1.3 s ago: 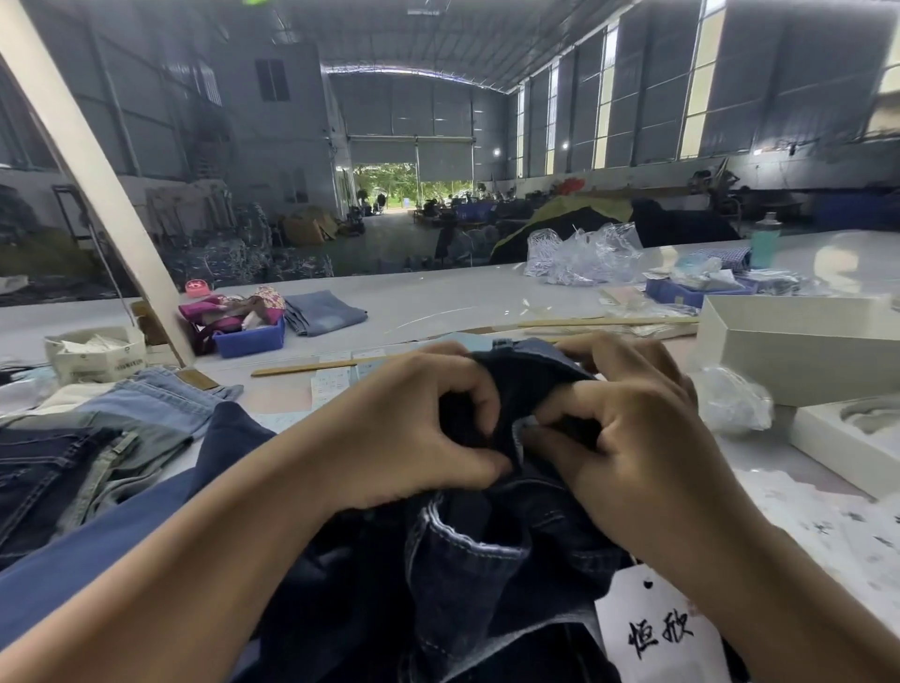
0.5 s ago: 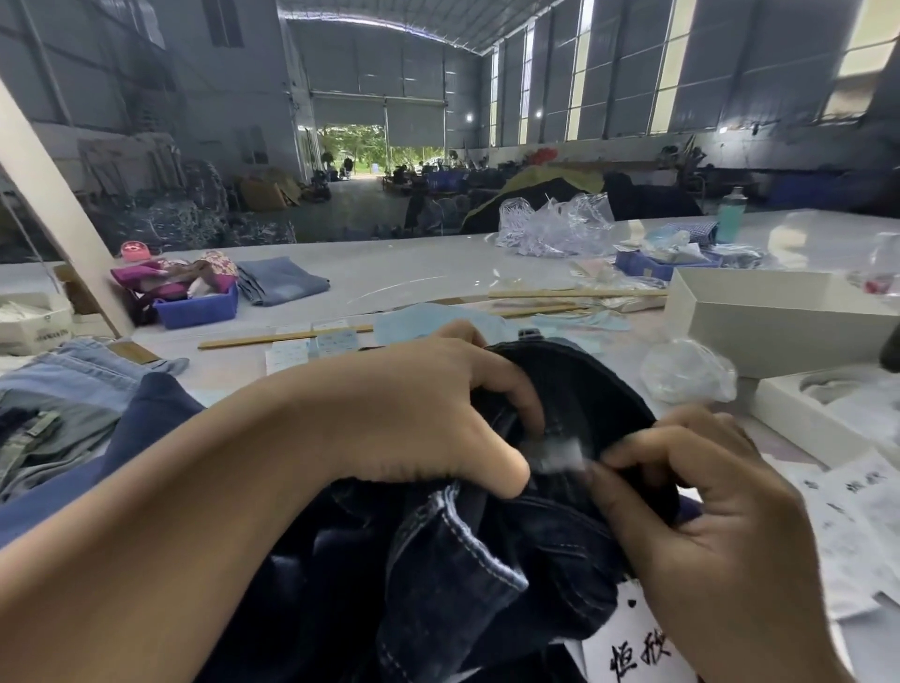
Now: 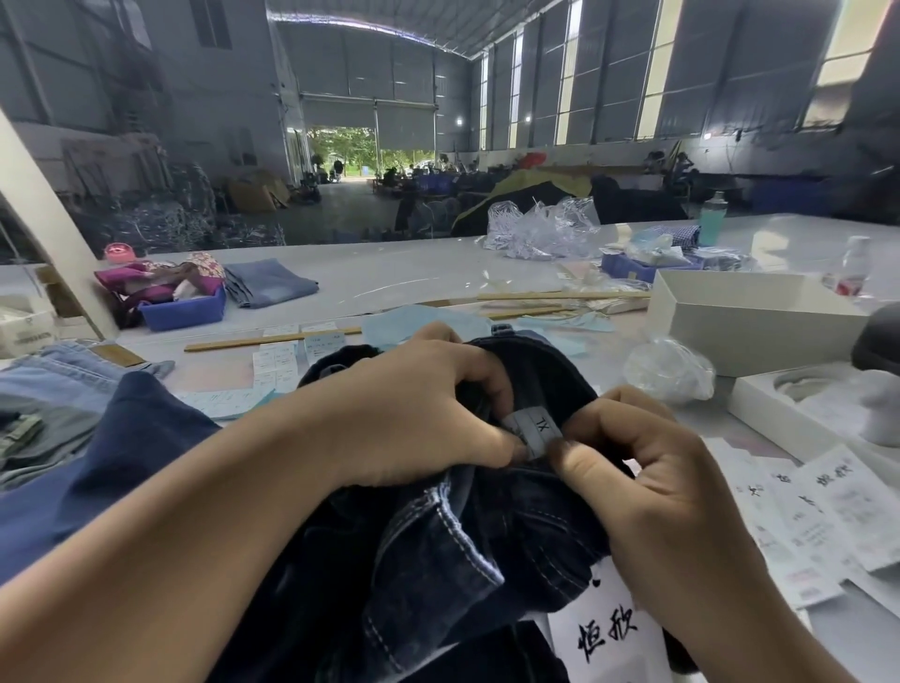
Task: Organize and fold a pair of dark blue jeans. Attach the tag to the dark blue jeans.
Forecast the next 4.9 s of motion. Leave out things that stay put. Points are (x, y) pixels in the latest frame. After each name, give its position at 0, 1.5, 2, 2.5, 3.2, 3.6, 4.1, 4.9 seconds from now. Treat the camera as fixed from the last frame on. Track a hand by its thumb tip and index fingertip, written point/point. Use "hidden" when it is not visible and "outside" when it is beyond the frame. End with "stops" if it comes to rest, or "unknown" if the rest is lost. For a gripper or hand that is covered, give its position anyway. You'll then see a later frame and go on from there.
dark blue jeans: (457, 528) (456, 482) stops
light blue sticker backing sheet: hidden hidden (380, 467) (385, 466) (379, 466) (395, 431) (395, 431) (399, 438)
small XL size sticker: hidden hidden hidden (368, 435) (361, 429) (368, 386) (366, 392) (316, 374)
left hand: (547, 450)/(528, 417) (275, 315)/(276, 312) (341, 430)/(331, 420) (354, 455)/(360, 422) (356, 433)/(355, 426) (369, 390)/(359, 401) (372, 401)/(356, 403) (321, 369)/(323, 369)
right hand: (554, 451)/(561, 480) (337, 307)/(353, 294) (381, 426)/(396, 419) (375, 451)/(391, 450) (368, 451)/(371, 446) (379, 388)/(375, 391) (363, 404)/(369, 386) (398, 408)/(393, 409)

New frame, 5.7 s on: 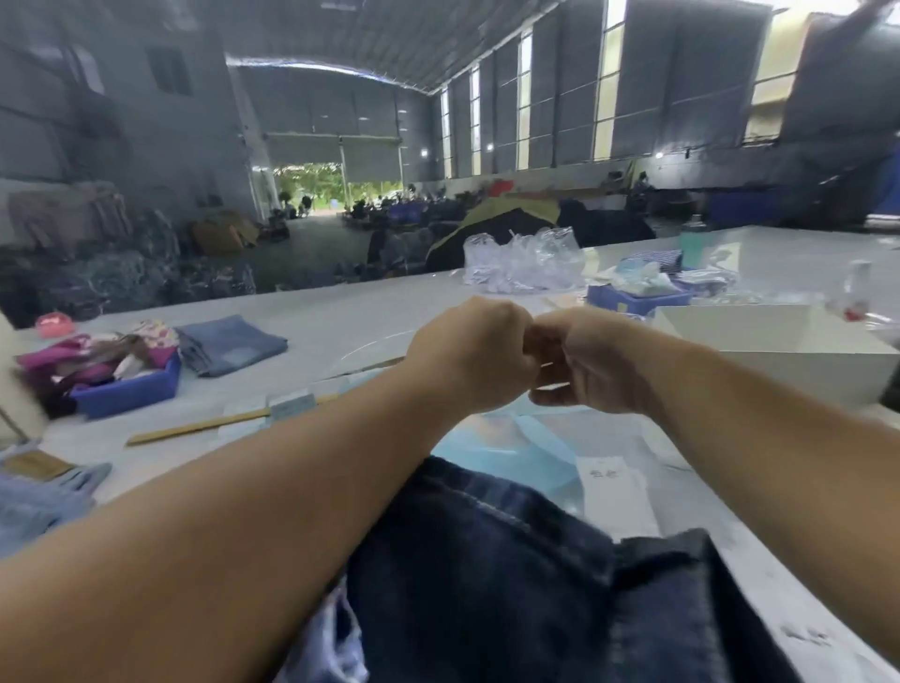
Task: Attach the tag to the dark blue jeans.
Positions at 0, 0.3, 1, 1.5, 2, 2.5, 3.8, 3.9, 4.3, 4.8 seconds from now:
small XL size sticker: hidden hidden (620, 476) (620, 495) (612, 500) (613, 508) (620, 511) (621, 506) (637, 480) (620, 485)
white paper hang tag: (616, 497) (616, 497) (616, 497) (616, 497) (616, 497) (623, 503) (630, 501) (630, 498) (650, 474) (634, 478)
left hand: (527, 340)/(521, 355) (676, 422)/(656, 421) (603, 448)/(599, 462) (608, 470)/(606, 477) (609, 482)/(602, 465) (604, 487)/(588, 475) (614, 506)/(585, 501) (615, 503)/(586, 499) (594, 485)/(580, 487) (599, 459)/(600, 464)
right hand: (523, 336)/(514, 355) (655, 407)/(656, 412) (631, 479)/(635, 486) (642, 492)/(640, 499) (636, 502)/(637, 509) (632, 504)/(629, 490) (639, 488)/(649, 502) (643, 484)/(649, 499) (654, 502)/(662, 511) (646, 482)/(645, 485)

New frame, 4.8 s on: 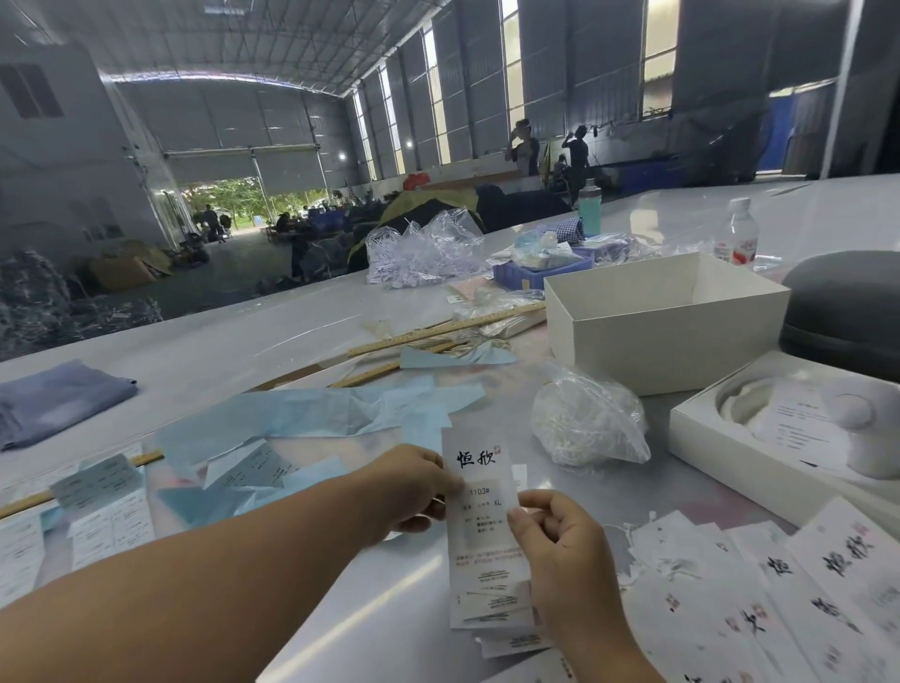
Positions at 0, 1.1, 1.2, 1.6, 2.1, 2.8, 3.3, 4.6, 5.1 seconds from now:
small XL size sticker: (484, 515) (530, 531) (526, 527) (511, 537) hidden hidden hidden hidden hidden
white paper hang tag: (484, 513) (532, 526) (527, 520) (505, 551) hidden hidden hidden hidden hidden
white tag string fastener: hidden (593, 556) (595, 563) (640, 577) hidden hidden hidden hidden hidden
left hand: (459, 484)/(464, 489) (493, 500)/(509, 509) (491, 488)/(509, 489) (516, 410)/(542, 439) unknown
right hand: (512, 507)/(508, 513) (582, 491)/(582, 535) (582, 481)/(561, 486) (606, 387)/(647, 468) unknown

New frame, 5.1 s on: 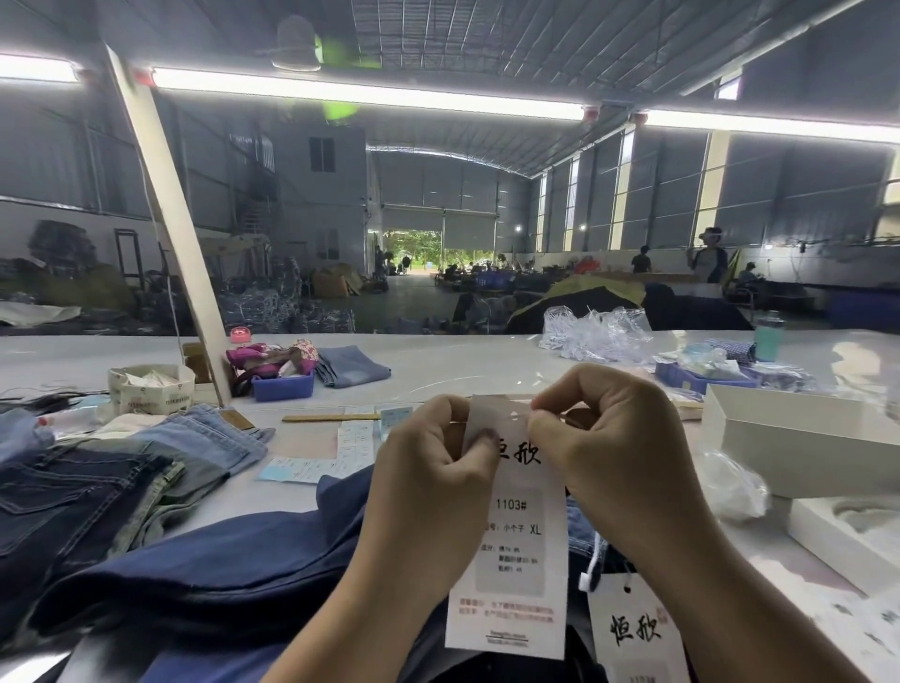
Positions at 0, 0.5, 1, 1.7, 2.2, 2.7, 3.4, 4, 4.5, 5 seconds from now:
small XL size sticker: (512, 539) (523, 557) (516, 560) (507, 579) (483, 596) (515, 595) (513, 577) (486, 590) (469, 582) (475, 587)
white paper hang tag: (509, 530) (522, 549) (516, 556) (506, 571) (483, 581) (512, 579) (511, 570) (485, 576) (467, 575) (473, 577)
white tag string fastener: (523, 406) (525, 430) (513, 438) (515, 450) (506, 454) (497, 457) (484, 453) (487, 441) hidden hidden
left hand: (489, 428)/(509, 423) (494, 445)/(521, 419) (501, 446)/(524, 430) (471, 423)/(520, 448) (495, 501)/(522, 480) (497, 482)/(522, 476) (479, 475)/(506, 457) (466, 453)/(506, 451) (451, 477)/(504, 455) (457, 511)/(516, 463)
right hand: (530, 411)/(528, 419) (521, 423)/(542, 439) (518, 432)/(532, 442) (509, 453)/(523, 460) (491, 471)/(523, 473) (493, 460)/(513, 483) (477, 449)/(484, 481) (487, 436)/(494, 481) (479, 465)/(506, 515) (483, 467)/(506, 503)

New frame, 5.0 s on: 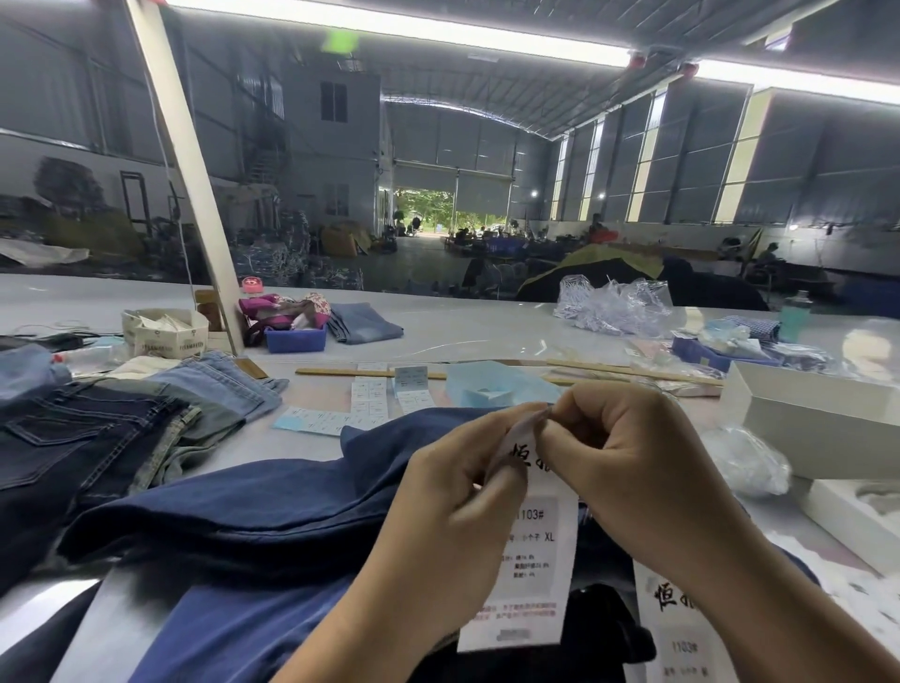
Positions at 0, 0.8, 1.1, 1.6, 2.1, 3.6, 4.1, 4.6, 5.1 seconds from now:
dark blue jeans: (352, 507) (352, 507) (352, 507) (352, 507) (352, 507) (421, 483) (439, 486) (465, 554) (461, 546)
small XL size sticker: (530, 545) (485, 568) (468, 531) (458, 549) (475, 574) (600, 644) (603, 666) (593, 675) (593, 678)
white paper hang tag: (527, 535) (482, 551) (465, 514) (454, 530) (474, 556) (607, 618) (603, 639) (589, 643) (587, 643)
white tag string fastener: hidden (477, 416) (524, 423) (509, 443) (521, 412) (650, 450) (618, 438) (604, 447) (596, 451)
left hand: (512, 466)/(581, 419) (450, 406)/(464, 415) (414, 384)/(438, 394) (400, 368)/(399, 385) (490, 370)/(499, 394) (629, 501)/(619, 509) (609, 424)/(606, 432) (569, 458)/(593, 455) (579, 470)/(607, 457)
right hand: (538, 422)/(562, 462) (512, 460)/(519, 480) (565, 428)/(553, 418) (619, 506)/(563, 488) (539, 428)/(512, 421) (651, 450)/(646, 485) (625, 448)/(613, 472) (607, 460)/(603, 484) (604, 466)/(592, 480)

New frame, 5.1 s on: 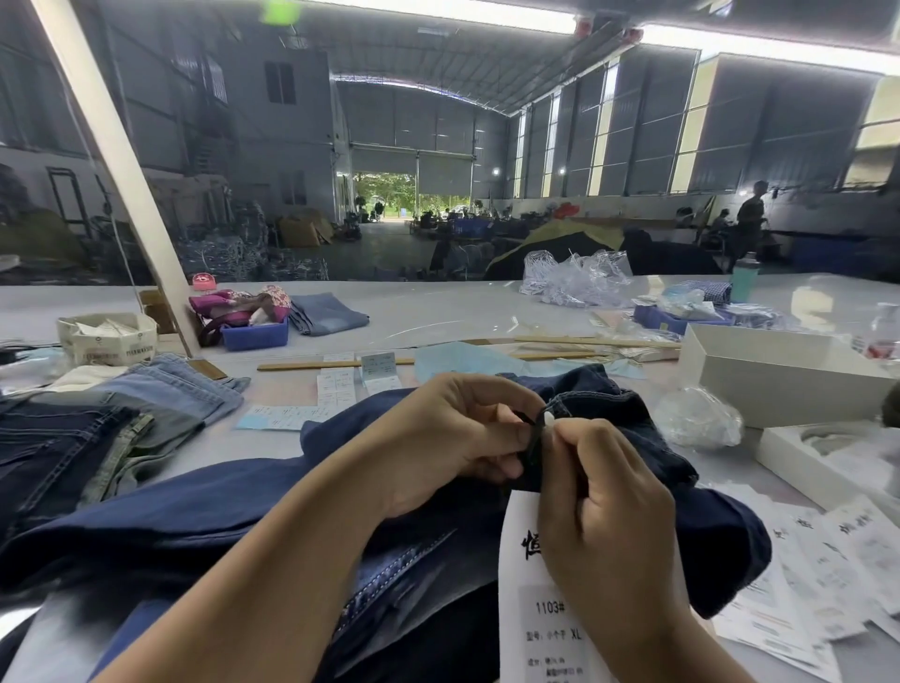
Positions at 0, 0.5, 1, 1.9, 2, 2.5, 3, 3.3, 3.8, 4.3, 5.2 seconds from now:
dark blue jeans: (415, 528) (384, 475) (379, 490) stops
small XL size sticker: (551, 641) (553, 636) (519, 607) (535, 589) (542, 582) (538, 612) (555, 621) (559, 631) (564, 638) (562, 635) (499, 595)
white paper hang tag: (546, 608) (547, 604) (520, 588) (542, 574) (548, 568) (542, 594) (556, 602) (559, 608) (563, 615) (561, 612) (495, 593)
white tag string fastener: (547, 420) (551, 414) (542, 394) (593, 432) (588, 428) (615, 408) (588, 452) (583, 458) (581, 469) (568, 469) (570, 422)
left hand: (533, 440)/(556, 424) (539, 417)/(556, 429) (512, 351)/(526, 366) (577, 382)/(589, 388) (584, 382)/(596, 394) (608, 401)/(614, 423) (603, 411)/(614, 434) (593, 418)/(604, 437) (599, 422)/(606, 451) (597, 418)/(594, 449) (575, 414)/(580, 406)
right hand: (555, 434)/(545, 449) (567, 427)/(548, 444) (569, 400)/(552, 399) (647, 441)/(616, 414) (650, 432)/(616, 404) (637, 420)/(619, 422) (650, 438)/(604, 418) (632, 436)/(590, 419) (594, 440)/(590, 435) (586, 432)/(620, 426) (546, 438)/(550, 470)

